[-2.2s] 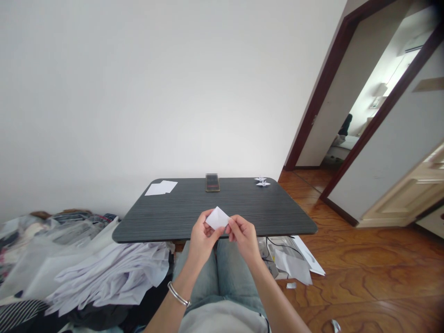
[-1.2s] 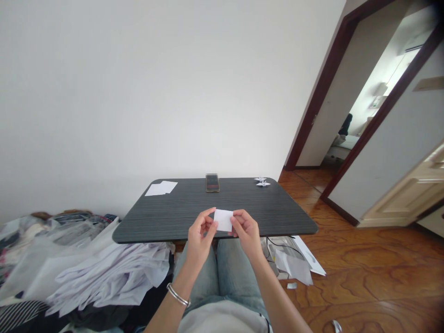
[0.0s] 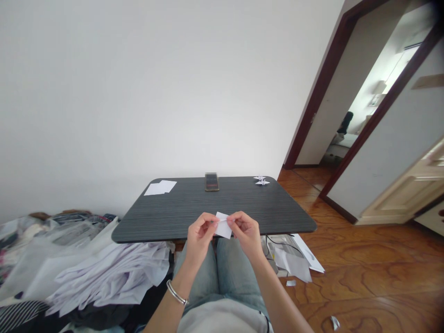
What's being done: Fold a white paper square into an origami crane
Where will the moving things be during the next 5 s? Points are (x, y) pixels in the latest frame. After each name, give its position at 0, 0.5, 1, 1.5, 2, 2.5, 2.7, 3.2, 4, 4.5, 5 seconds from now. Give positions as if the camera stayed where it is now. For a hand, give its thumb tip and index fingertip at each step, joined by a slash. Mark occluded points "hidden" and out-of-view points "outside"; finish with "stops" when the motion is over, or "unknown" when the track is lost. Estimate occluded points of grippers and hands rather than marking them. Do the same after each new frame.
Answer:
left hand: (218, 222)/(220, 224) (218, 224)/(219, 226) (219, 226)/(222, 228) (217, 226)/(223, 227) (216, 226)/(224, 227) (214, 227)/(223, 228) (218, 225)/(218, 234) (223, 225)/(218, 231) stops
right hand: (228, 220)/(228, 223) (231, 220)/(227, 223) (230, 221)/(228, 223) (236, 217)/(231, 216) (230, 218)/(228, 228) (229, 219)/(228, 229) stops

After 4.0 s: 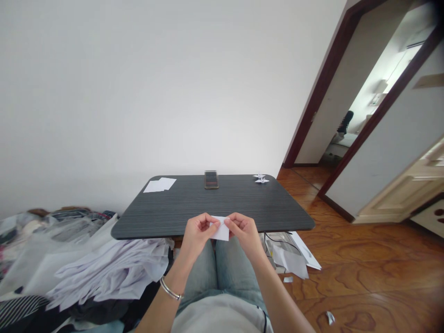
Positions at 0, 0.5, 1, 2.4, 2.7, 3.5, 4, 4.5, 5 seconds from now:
right hand: (225, 219)/(225, 226) (226, 217)/(226, 227) (225, 219)/(226, 229) (225, 219)/(226, 229) (223, 221)/(225, 228) (227, 222)/(228, 230) (229, 216)/(230, 228) (231, 214)/(228, 226) (233, 213)/(230, 225)

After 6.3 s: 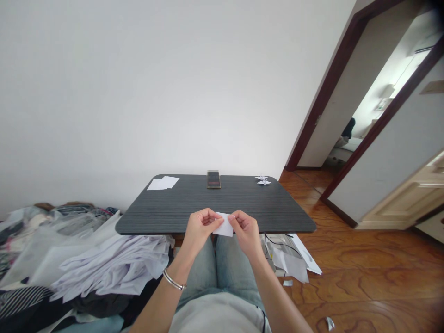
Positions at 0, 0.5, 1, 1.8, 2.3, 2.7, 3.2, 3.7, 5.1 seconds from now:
left hand: (227, 220)/(221, 221) (224, 220)/(221, 216) (218, 215)/(213, 214) (224, 219)/(216, 213) (219, 218)/(217, 209) (224, 220)/(217, 211) (223, 220)/(216, 210) (222, 218)/(218, 211) (224, 217)/(220, 208)

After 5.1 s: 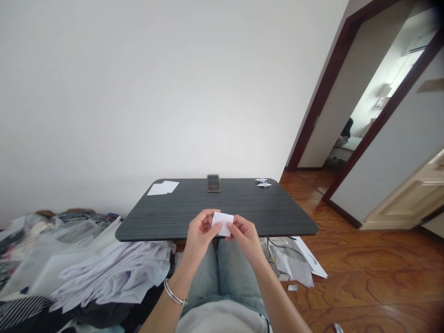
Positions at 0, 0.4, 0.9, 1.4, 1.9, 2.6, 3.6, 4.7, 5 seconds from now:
left hand: (224, 222)/(220, 212) (217, 219)/(219, 211) (219, 224)/(218, 219) (219, 225)/(215, 224) (217, 230)/(215, 224) (216, 222)/(217, 212) (220, 226)/(221, 222) (225, 224)/(218, 218) (222, 223)/(217, 215)
right hand: (226, 224)/(227, 230) (225, 228)/(223, 236) (226, 230)/(222, 235) (225, 230)/(223, 240) (223, 232)/(223, 240) (228, 224)/(229, 220) (231, 222)/(232, 227) stops

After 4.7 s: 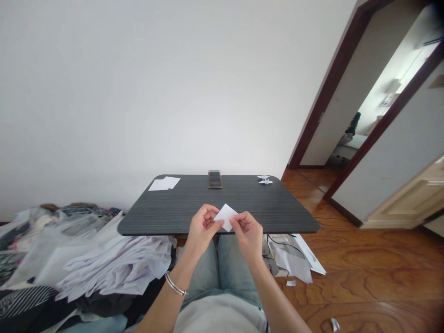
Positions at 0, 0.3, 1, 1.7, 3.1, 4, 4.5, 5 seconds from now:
folded white paper square: (226, 217) (226, 218) (227, 216) (224, 218) (224, 227) (226, 226) (224, 222) (223, 224)
left hand: (227, 220)/(219, 214) (224, 219)/(219, 211) (223, 217)/(220, 205) (222, 218)/(222, 210) (222, 221)/(222, 221) (222, 224)/(223, 224) (220, 221)/(224, 223) (224, 220)/(223, 215)
right hand: (231, 219)/(232, 223) (231, 218)/(234, 223) (234, 215)/(237, 218) (232, 217)/(232, 211) (226, 223)/(226, 227) stops

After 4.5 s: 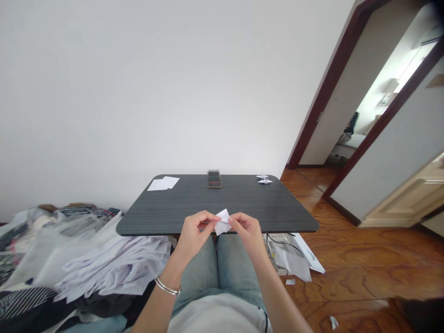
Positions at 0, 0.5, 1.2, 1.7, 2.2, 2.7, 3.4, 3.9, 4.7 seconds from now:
left hand: (218, 221)/(222, 222) (222, 220)/(221, 215) (224, 220)/(222, 216) (222, 219)/(222, 218) (222, 218)/(221, 218) (220, 218)/(221, 217) (223, 218)/(222, 218) (216, 212)/(208, 210) (226, 220)/(226, 220)

